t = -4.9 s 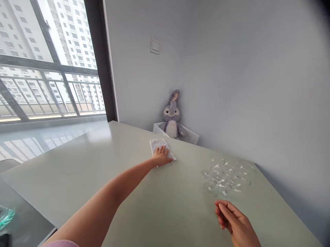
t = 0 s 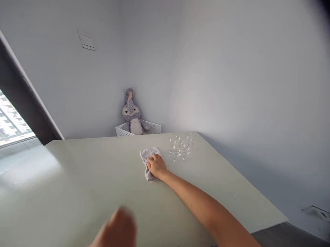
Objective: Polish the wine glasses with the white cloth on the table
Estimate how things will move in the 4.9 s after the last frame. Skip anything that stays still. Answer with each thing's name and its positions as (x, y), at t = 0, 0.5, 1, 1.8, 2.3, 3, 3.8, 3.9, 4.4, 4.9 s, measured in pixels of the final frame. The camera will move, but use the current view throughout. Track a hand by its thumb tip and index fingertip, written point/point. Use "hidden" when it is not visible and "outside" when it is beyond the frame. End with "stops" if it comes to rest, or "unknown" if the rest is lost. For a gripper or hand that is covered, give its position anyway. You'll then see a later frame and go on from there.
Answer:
white cloth: (150, 161) (171, 188) (229, 182) (190, 194) stops
clear wine glass: hidden hidden (173, 145) (160, 157) (106, 158) (98, 156) (94, 155) stops
clear wine glass: hidden hidden (177, 150) (186, 150) (158, 158) (115, 152) stops
clear wine glass: hidden hidden hidden (173, 146) (173, 146) (173, 146) (174, 145) (172, 145) (130, 159) (124, 159)
right hand: (148, 163)/(148, 161) (169, 191)/(166, 186) (224, 182)/(221, 184) (184, 157)/(184, 152) (153, 167)/(153, 165) (114, 160)/(113, 158) (169, 153)/(172, 149) (166, 152)/(168, 149) (154, 162)/(154, 156) (175, 149)/(178, 147)

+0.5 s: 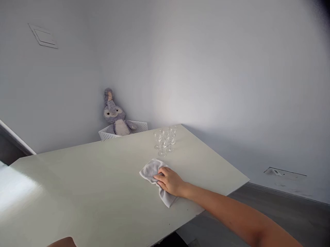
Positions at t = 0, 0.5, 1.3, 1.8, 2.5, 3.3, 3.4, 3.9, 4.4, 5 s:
white cloth: (156, 177) (204, 162) (171, 178) stops
clear wine glass: hidden (159, 140) (147, 153) (91, 165) (81, 165) (75, 164) stops
clear wine glass: hidden (163, 144) (170, 142) (145, 155) (99, 157) (96, 156) stops
clear wine glass: hidden hidden (159, 141) (159, 141) (159, 141) (159, 139) (158, 140) (118, 160) (111, 162) (79, 170)
clear wine glass: hidden hidden hidden (166, 138) (166, 138) (166, 138) (166, 138) (166, 138) (165, 140) (110, 165)
right hand: (159, 181)/(155, 178) (204, 164)/(202, 166) (170, 149)/(169, 145) (141, 164)/(142, 162) (99, 165)/(98, 164) (156, 148)/(158, 144) (153, 148)/(155, 145) (142, 159)/(142, 153) (162, 144)/(164, 141) (111, 173)/(110, 171)

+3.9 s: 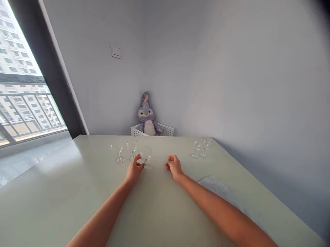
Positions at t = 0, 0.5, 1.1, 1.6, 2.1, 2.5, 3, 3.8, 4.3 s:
clear wine glass: (146, 157) (141, 157) (116, 156) stops
clear wine glass: (197, 148) (196, 150) (142, 159) (130, 155) stops
clear wine glass: (205, 147) (205, 147) (205, 147) (205, 147) (205, 147) (205, 147) (205, 147) (153, 163) (123, 164)
left hand: (143, 164)/(141, 156) (143, 162)/(143, 160) (119, 163)/(119, 161) (118, 162)/(116, 159) (121, 162)/(117, 155) (118, 164)/(116, 155) (108, 162)/(104, 155) (109, 162)/(106, 155) (100, 162)/(94, 158)
right hand: (169, 163)/(169, 157) (191, 153)/(193, 151) (140, 167)/(139, 165) (129, 163)/(128, 161) (131, 165)/(134, 153) (143, 166)/(143, 157) (206, 157)/(210, 153) (150, 168)/(150, 166) (122, 174)/(121, 170)

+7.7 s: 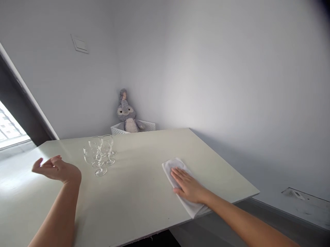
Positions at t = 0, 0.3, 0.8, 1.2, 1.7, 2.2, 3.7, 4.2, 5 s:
white cloth: (181, 185) (155, 180) (147, 167) (147, 167) (150, 168) hidden (149, 165) (153, 167) (146, 172)
clear wine glass: (97, 162) (97, 162) (97, 162) (97, 162) (97, 162) (96, 165) (140, 153) (141, 152) (143, 156)
left hand: (57, 163)/(45, 159) (72, 157)/(63, 152) (114, 159)/(112, 159) (107, 163)/(104, 166) (105, 169)/(100, 172) (89, 167)/(95, 165) (148, 155)/(145, 150) stops
right hand: (175, 190)/(171, 172) (150, 187)/(146, 172) (143, 173)/(141, 163) stops

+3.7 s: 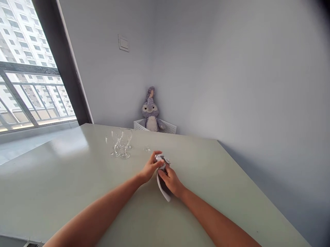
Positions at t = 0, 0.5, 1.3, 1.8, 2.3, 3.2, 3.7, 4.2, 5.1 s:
white cloth: (163, 177) (168, 180) (158, 184) (156, 181) (158, 182) (163, 175) (168, 174) (196, 156) (207, 149)
clear wine glass: (155, 155) (156, 155) (159, 159) (156, 157) (152, 158) (152, 160) (159, 160) (186, 148) (198, 150)
left hand: (163, 160)/(162, 153) (162, 158)/(164, 153) (161, 159)/(164, 153) (160, 157)/(160, 150) (153, 154)/(157, 148) (152, 157)/(156, 152) (158, 159)/(159, 150) (162, 163)/(161, 151) (161, 162)/(160, 152)
right hand: (160, 169)/(157, 163) (166, 164)/(161, 164) (160, 172)/(159, 170) (160, 172)/(159, 172) (164, 164)/(162, 170) (171, 157)/(159, 161) (165, 162)/(166, 158) (189, 149)/(194, 142) (196, 140)/(199, 144)

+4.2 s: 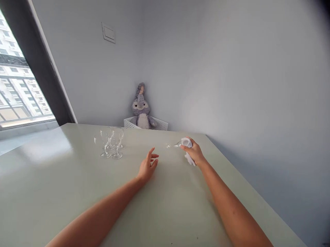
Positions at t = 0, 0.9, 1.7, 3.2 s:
white cloth: (188, 151) (198, 144) (201, 158) hidden
clear wine glass: (179, 144) (190, 145) stops
right hand: (182, 145)/(186, 138) (188, 136)/(190, 139) (197, 151)/(198, 149) unknown

